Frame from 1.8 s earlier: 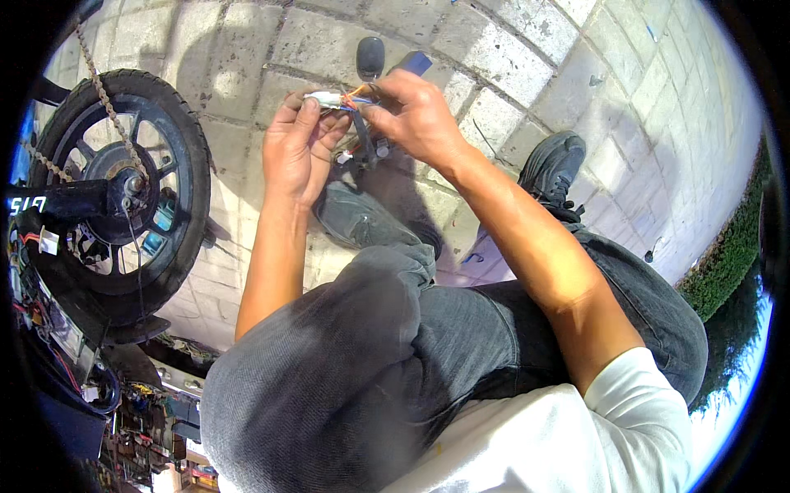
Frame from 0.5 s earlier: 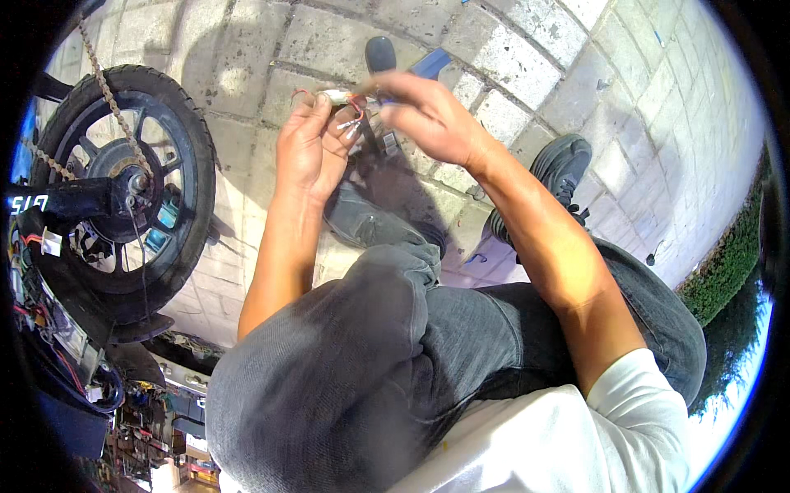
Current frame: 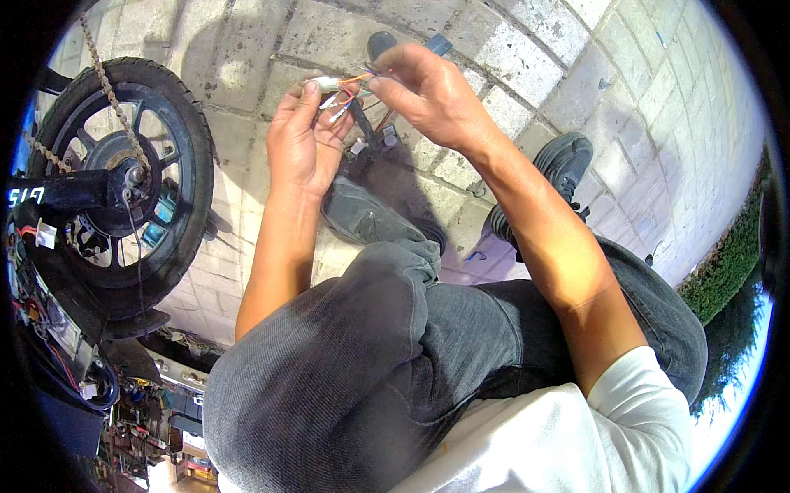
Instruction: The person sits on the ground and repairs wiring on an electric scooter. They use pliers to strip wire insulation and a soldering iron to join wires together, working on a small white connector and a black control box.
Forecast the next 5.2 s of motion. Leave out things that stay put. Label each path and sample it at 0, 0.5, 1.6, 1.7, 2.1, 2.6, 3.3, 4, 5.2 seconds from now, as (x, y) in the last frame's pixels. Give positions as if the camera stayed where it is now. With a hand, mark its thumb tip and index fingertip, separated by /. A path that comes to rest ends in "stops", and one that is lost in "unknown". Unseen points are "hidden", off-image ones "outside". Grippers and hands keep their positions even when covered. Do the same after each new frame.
black control box with wiring harness and white connectors: (357, 99) (367, 96) (372, 99) (371, 101) (370, 102) (369, 103) (378, 105) (371, 98) (361, 102)
left hand: (310, 84)/(316, 82) (316, 78)/(326, 70) (336, 78)/(330, 75) (335, 77)/(331, 75) (332, 79)/(331, 75) (332, 80)/(333, 77) (394, 107)/(388, 80) (349, 81)/(341, 67) (322, 80)/(329, 78)
right hand: (376, 85)/(382, 74) (376, 93)/(390, 96) (375, 90)/(385, 94) (374, 89)/(383, 98) (373, 87)/(389, 93) (369, 85)/(384, 93) (391, 90)/(380, 86) (381, 88)/(382, 92) (370, 93)/(384, 85)

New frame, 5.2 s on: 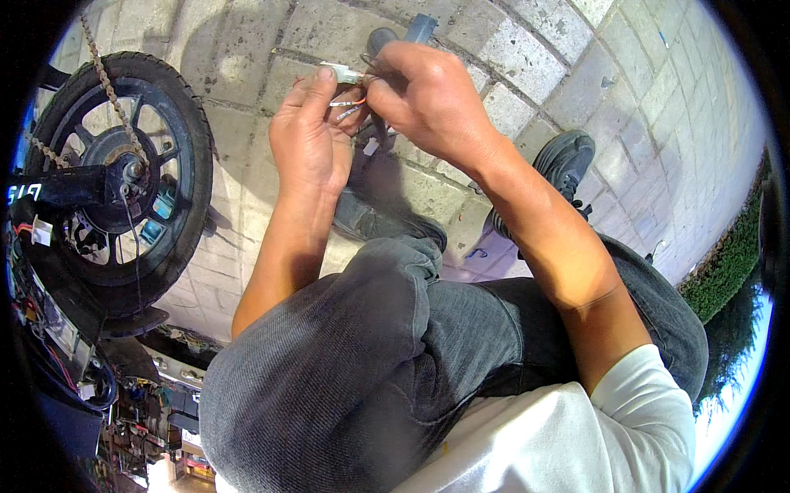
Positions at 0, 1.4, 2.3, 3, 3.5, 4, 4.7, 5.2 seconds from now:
black control box with wiring harness and white connectors: (363, 96) (359, 95) (356, 97) (378, 87) (382, 91) (385, 91) (389, 96) (395, 99)
thin metal pick with looped end: (368, 63) (357, 66) (350, 69) (415, 63) (417, 64) (429, 61) stops
left hand: (324, 74)/(331, 72) (324, 79)/(343, 76) (319, 77)/(342, 73) (408, 109)/(386, 75) (407, 113)/(379, 80) (415, 115)/(387, 82) (422, 126)/(389, 91) (422, 126)/(394, 96)
right hand: (373, 87)/(387, 79) (368, 85)/(383, 81) (366, 83)/(386, 74) (389, 80)/(385, 78) (389, 86)/(378, 73) (394, 88)/(388, 78) (397, 91)/(385, 84) (403, 94)/(388, 91)

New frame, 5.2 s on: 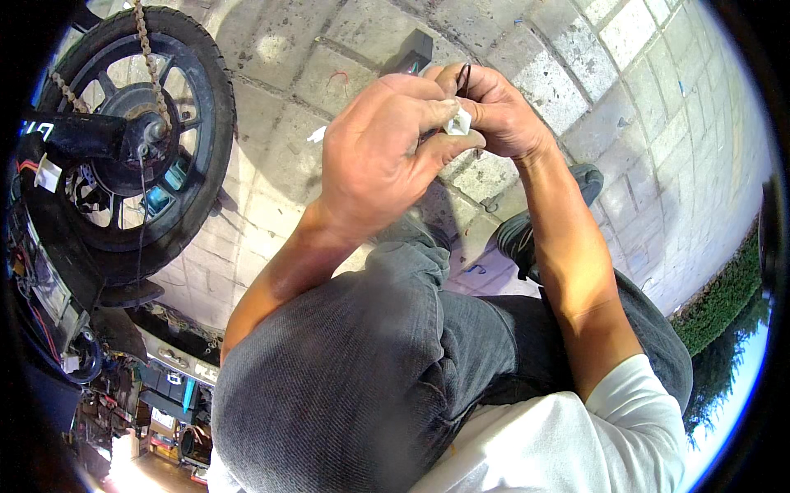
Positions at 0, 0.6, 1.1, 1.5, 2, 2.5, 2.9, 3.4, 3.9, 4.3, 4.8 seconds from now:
black control box with wiring harness and white connectors: (447, 111) (408, 105) (405, 110) (402, 105) (420, 104) (408, 106) (416, 102) (417, 94) (389, 107) (412, 83) (413, 87)
black-handled pliers: hidden hidden hidden hidden hidden hidden hidden outside outside outside (501, 109)
thin metal pick with looped end: (463, 80) (439, 62) (436, 65) (433, 64) (463, 43) (517, 48) (553, 54) stops
left hand: (468, 142)/(455, 109) (378, 79)/(378, 72) (370, 81)/(378, 80) (371, 76)/(383, 74) (400, 109)/(410, 100) (397, 91)/(400, 96) (391, 103)/(413, 94) (376, 87)/(401, 92) (349, 115)/(379, 107) (367, 69)/(390, 60) (393, 75)/(423, 64)
right hand: (453, 107)/(436, 102) (426, 89)/(433, 90) (421, 92)/(423, 95) (417, 88)/(420, 91) (429, 58)/(441, 60) (404, 69)/(421, 77) (436, 36)/(438, 52) outside outside (566, 67)/(557, 54) (560, 168)/(551, 130)

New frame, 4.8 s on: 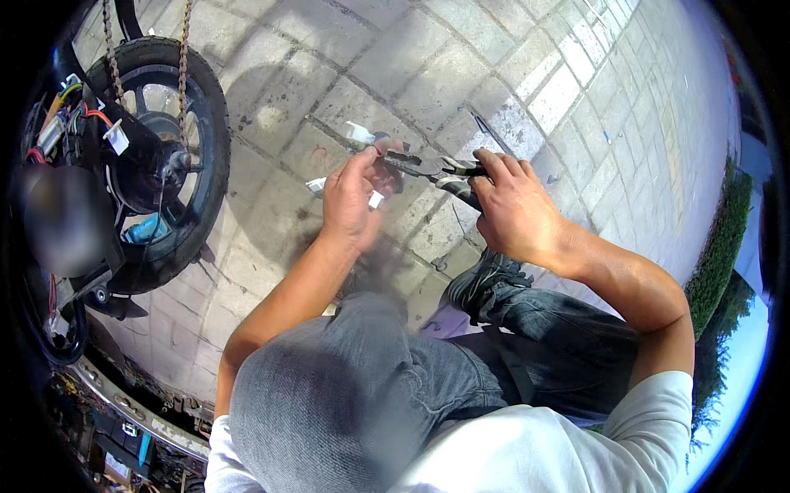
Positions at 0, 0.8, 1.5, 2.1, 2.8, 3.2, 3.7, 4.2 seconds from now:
black control box with wiring harness and white connectors: (381, 160) (382, 153) (385, 158) (378, 163) (371, 166) (372, 169) (375, 173) (361, 169)
black-handled pliers: (444, 174) (443, 183) (444, 189) (433, 203) (422, 213) (433, 227) (460, 202) (445, 211)
left hand: (368, 150)/(389, 143) (376, 152)/(389, 153) (377, 155)/(393, 160) (360, 159)/(379, 164) (349, 159)/(365, 165) (348, 161)/(364, 173) (343, 181)/(353, 159) (369, 210)/(372, 188)
right hand: (493, 215)/(484, 187) (484, 209)/(486, 196) (471, 229)/(487, 225) (460, 232)/(470, 217) (448, 252)/(457, 236) (457, 262)/(467, 249) (486, 236)/(493, 221) (479, 255)/(488, 242)

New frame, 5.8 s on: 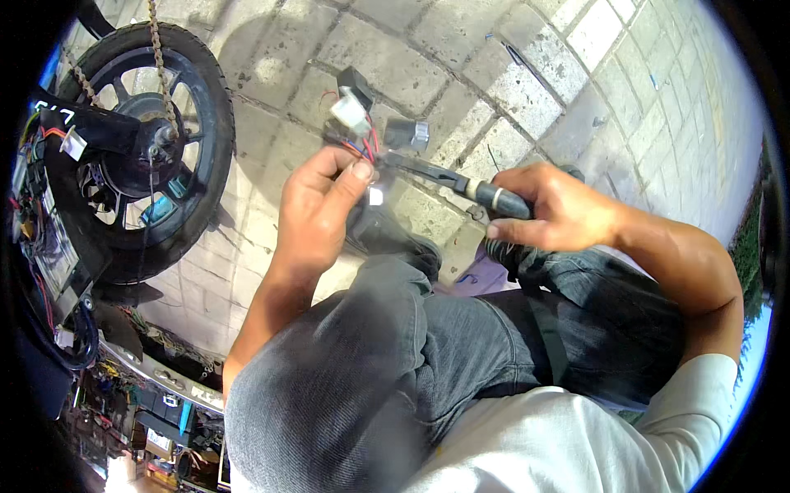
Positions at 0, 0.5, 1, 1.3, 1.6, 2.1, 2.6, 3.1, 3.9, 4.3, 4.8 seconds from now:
black control box with wiring harness and white connectors: (368, 128) (392, 119) (377, 117) (391, 113) (396, 114) (399, 112) (412, 126) (416, 124) (440, 120) (447, 130) (380, 117)
black-handled pliers: (467, 186) (475, 167) (465, 169) (466, 173) (462, 171) (470, 170) (484, 186) (492, 194) (518, 149) (559, 140) (481, 108)
left hand: (366, 162)/(375, 167) (375, 161)/(384, 161) (380, 158)/(383, 155) (386, 167)/(383, 157) (378, 141)/(371, 130) (385, 153)/(387, 141) (396, 162)/(397, 147) (393, 164)/(395, 149) (443, 180)/(417, 186) (422, 178)/(414, 178) (370, 182)/(379, 189)
right hand: (497, 230)/(513, 217) (515, 217)/(521, 193) (496, 220)/(521, 200) (501, 224)/(524, 208) (492, 224)/(521, 212) (500, 220)/(521, 198) (511, 242)/(511, 225) (516, 242)/(515, 246) (558, 182)/(569, 171) (586, 183)/(601, 175) (507, 131)/(518, 109)

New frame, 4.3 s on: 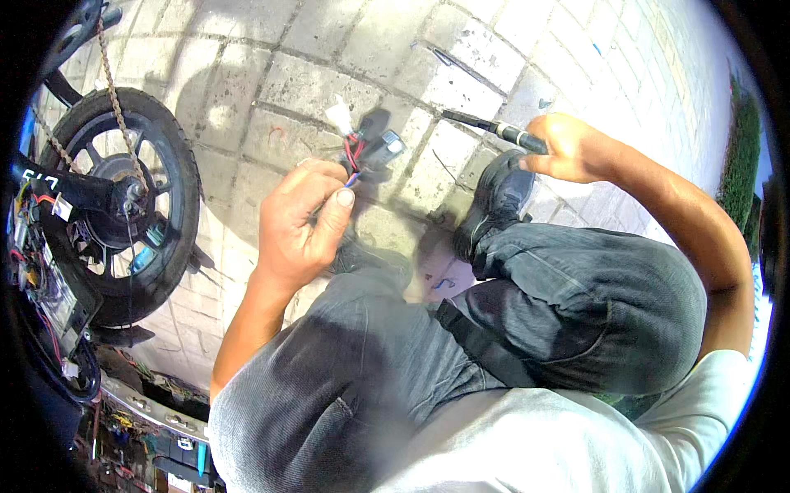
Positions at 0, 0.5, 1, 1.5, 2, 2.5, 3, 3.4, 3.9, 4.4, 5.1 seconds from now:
black control box with wiring harness and white connectors: (363, 144) (308, 146) (321, 206) (324, 212) (339, 146) (356, 145) (344, 137) (339, 131) (347, 130) stops
black-handled pliers: (497, 128) (415, 114) (432, 89) (432, 89) (432, 89) (427, 89) (453, 111) (399, 150) (379, 151) (375, 152) (492, 104)
left hand: (347, 193)/(342, 194) (302, 205)/(316, 210) (291, 209)/(314, 193) (299, 195)/(306, 193) (226, 186)/(231, 171) (325, 154)/(331, 149) (316, 151)/(323, 147) (333, 160)/(330, 152) (337, 160)/(333, 153) (341, 157)/(340, 158) (277, 282)/(272, 269)
right hand: (530, 164)/(546, 153) (440, 131)/(449, 107) (332, 189)/(324, 169) (363, 203)/(359, 193) (376, 159)/(363, 155) (452, 91)/(451, 74) (485, 151)/(485, 133) (447, 178)/(440, 165) (431, 186)/(421, 181) (407, 183)/(423, 173) (521, 118)/(517, 100)

